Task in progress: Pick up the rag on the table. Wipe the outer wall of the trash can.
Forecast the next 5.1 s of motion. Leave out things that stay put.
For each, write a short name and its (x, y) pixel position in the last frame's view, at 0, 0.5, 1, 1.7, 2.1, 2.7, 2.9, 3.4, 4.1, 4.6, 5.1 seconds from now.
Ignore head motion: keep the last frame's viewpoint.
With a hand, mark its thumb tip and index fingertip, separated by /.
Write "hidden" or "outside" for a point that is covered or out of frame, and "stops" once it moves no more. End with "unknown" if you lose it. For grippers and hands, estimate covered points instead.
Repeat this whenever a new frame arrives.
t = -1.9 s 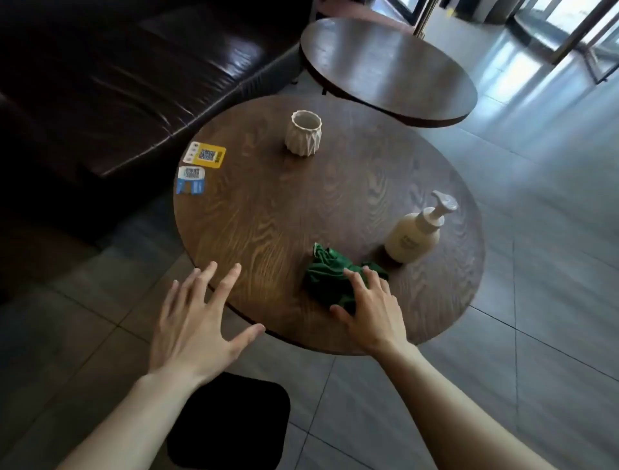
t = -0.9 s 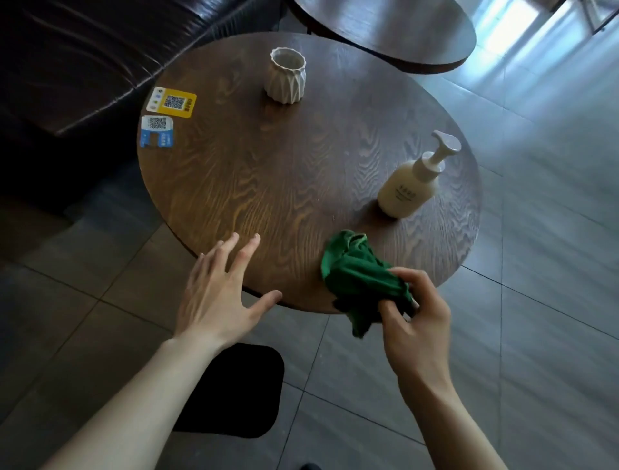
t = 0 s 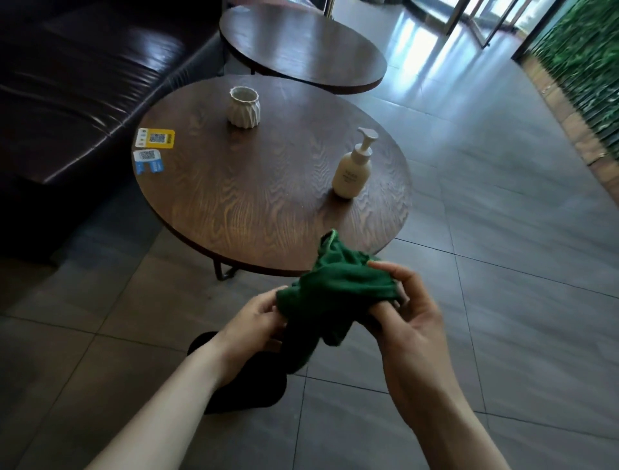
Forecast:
green rag: (334, 293) (353, 385) (302, 421) (292, 419) (277, 423) (276, 364) (255, 351) (251, 362) (257, 354) (266, 357) (272, 359)
black trash can: (250, 383) (250, 383) (250, 383) (250, 383) (250, 383) (239, 376) (235, 371) (239, 364) (240, 370) stops
left hand: (307, 305)/(317, 297) (338, 391)/(336, 363) (274, 438)/(268, 387) (244, 414)/(254, 384) (246, 395)/(257, 373) (252, 340)/(265, 324) (250, 331)/(262, 316) (247, 327)/(259, 310) (250, 336)/(264, 320) stops
right hand: (363, 299)/(366, 274) (324, 418)/(350, 348) (311, 451)/(302, 432) (299, 428)/(295, 430) (279, 430)/(278, 433) (257, 382)/(253, 376) (248, 366)/(247, 352) (247, 379)/(240, 370) (249, 369)/(245, 361) (257, 369)/(257, 359) (275, 363)/(277, 353)

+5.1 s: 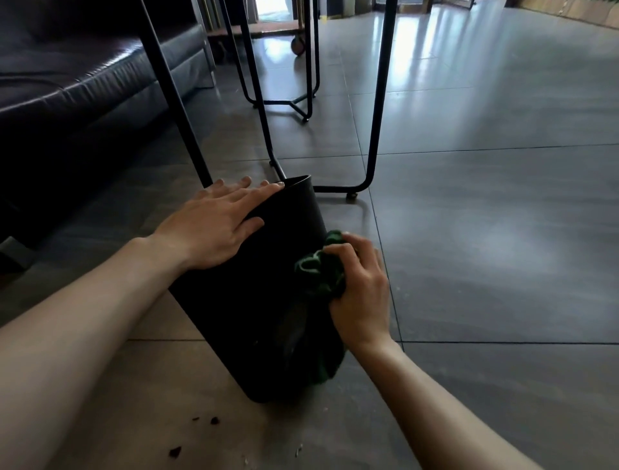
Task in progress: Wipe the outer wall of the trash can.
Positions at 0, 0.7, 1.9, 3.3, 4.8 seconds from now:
green rag: (321, 273) (320, 273) (328, 278) (376, 274) (343, 270)
black trash can: (263, 293) (260, 290) (262, 288) (259, 322) (252, 295)
left hand: (261, 217)/(279, 179) (260, 215)/(278, 177) (265, 218)/(282, 179) (227, 284)/(265, 265) (176, 313)/(196, 312)
right hand: (331, 283)/(328, 255) (338, 286)/(335, 255) (328, 300)/(336, 261) (371, 251)/(380, 230) (335, 274)/(345, 251)

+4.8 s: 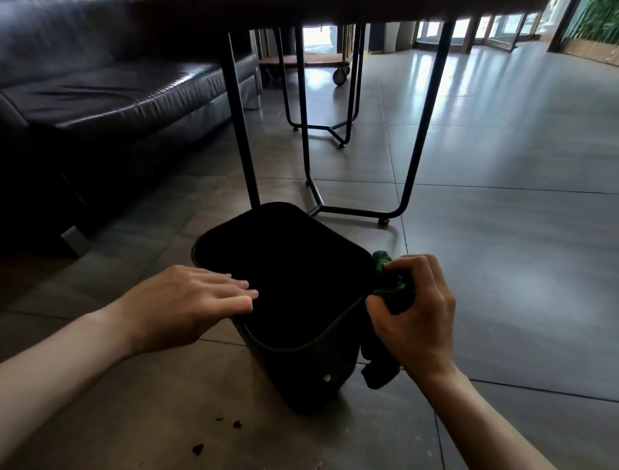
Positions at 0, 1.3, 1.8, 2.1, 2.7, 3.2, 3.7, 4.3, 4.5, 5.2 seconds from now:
green rag: (387, 291) (396, 272) (337, 287) (350, 313) (353, 334) (358, 344) (370, 345) (332, 268) (330, 278) (337, 271)
black trash can: (290, 305) (316, 314) (300, 308) (300, 296) (307, 289) (304, 292) (308, 294) (302, 305) (299, 303) (305, 303)
left hand: (231, 311)/(248, 312) (319, 227)/(352, 203) (319, 259)/(343, 203) (310, 259)/(343, 201) (311, 264)/(346, 209) (309, 261)/(343, 208) (308, 260)/(342, 206) (302, 253)/(341, 205) (302, 251)/(341, 206) (309, 257)/(344, 208)
right hand: (379, 294)/(390, 273) (381, 276)/(394, 257) (334, 304)/(337, 276) (294, 328)/(282, 311) (272, 357)/(267, 349) (266, 366)/(261, 356) (284, 347)/(281, 324) (330, 299)/(340, 280) (315, 329)/(315, 301) (340, 307)/(331, 282)

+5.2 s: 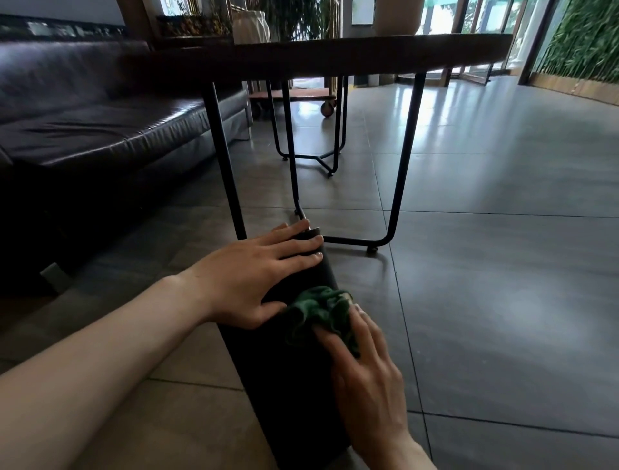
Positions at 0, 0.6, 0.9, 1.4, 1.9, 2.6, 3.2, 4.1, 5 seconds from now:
green rag: (319, 314) (383, 316) (386, 327) (381, 329) (362, 299) (380, 298) (361, 252) (342, 330) (350, 328)
black trash can: (285, 351) (300, 354) (287, 361) (277, 364) (259, 359) (294, 348) (304, 352) (298, 348) (297, 347)
left hand: (290, 301)/(325, 249) (283, 321)/(330, 248) (274, 340)/(338, 283) (316, 336)/(315, 307) (282, 312)/(280, 293) (264, 302)/(267, 290) (295, 324)/(307, 265) (291, 343)/(298, 247) (294, 344)/(299, 246)
right hand: (323, 353)/(314, 326) (387, 354)/(373, 317) (403, 321)/(406, 289) (396, 315)/(400, 285) (369, 285)/(371, 249) (359, 279)/(355, 271) (342, 267)/(340, 259) (319, 381)/(302, 347) (331, 360)/(323, 339)

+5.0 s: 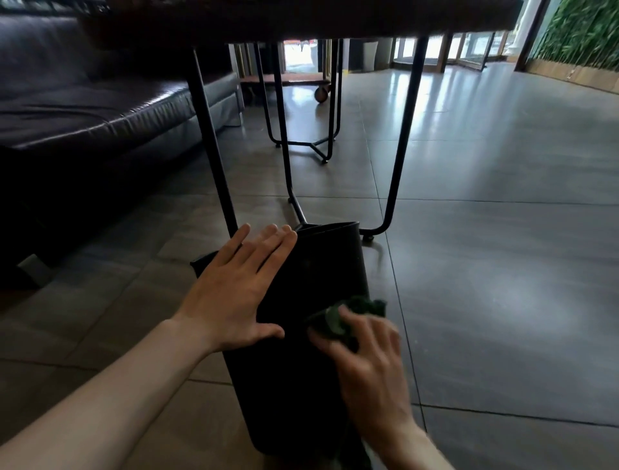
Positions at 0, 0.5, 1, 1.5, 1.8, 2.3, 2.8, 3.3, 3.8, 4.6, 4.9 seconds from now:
green rag: (346, 320) (345, 309) (380, 323) (422, 294) (403, 310) (358, 406) (348, 330) (413, 311) (397, 311) (386, 321) (322, 284)
black trash can: (290, 341) (286, 339) (294, 345) (305, 360) (297, 352) (292, 333) (288, 335) (292, 339) (287, 364) (293, 356) (277, 337)
left hand: (287, 338)/(291, 233) (289, 336)/(293, 231) (296, 338)/(294, 230) (300, 299)/(311, 265) (285, 275)/(292, 243) (287, 259)/(286, 230) (281, 259)/(283, 228) (272, 270)/(279, 238) (258, 305)/(264, 272) (315, 260)/(337, 222) (276, 237)/(297, 213)
right hand: (327, 353)/(318, 332) (330, 340)/(319, 324) (373, 331)/(375, 295) (415, 282)/(417, 244) (391, 276)/(402, 244) (286, 417)/(274, 402) (330, 363)/(320, 339) (425, 276)/(435, 259) (398, 291)/(366, 264) (366, 261)/(344, 229) (314, 305)/(320, 269)

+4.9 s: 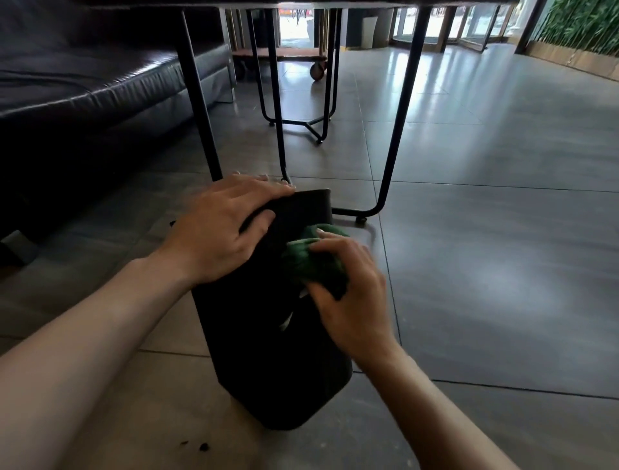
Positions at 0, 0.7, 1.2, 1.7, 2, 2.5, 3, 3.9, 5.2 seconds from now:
green rag: (314, 260) (286, 265) (307, 282) (284, 274) (289, 348) (291, 275) (277, 274) (323, 323) (375, 290)
black trash can: (269, 310) (247, 296) (244, 301) (248, 305) (254, 302) (247, 302) (246, 316) (256, 309) (267, 318)
left hand: (268, 212)/(290, 187) (228, 198)/(251, 177) (225, 202)/(247, 178) (236, 201)/(257, 178) (245, 215)/(256, 179) (251, 222)/(264, 185) (247, 228)/(257, 189) (272, 243)/(274, 190) (278, 256)/(274, 187)
right hand: (306, 280)/(313, 245) (286, 294)/(269, 270) (303, 287)/(300, 257) (285, 285)/(273, 259) (269, 382)/(248, 365) (268, 306)/(260, 280) (267, 299)/(260, 274) (290, 353)/(291, 333) (379, 259)/(381, 243)

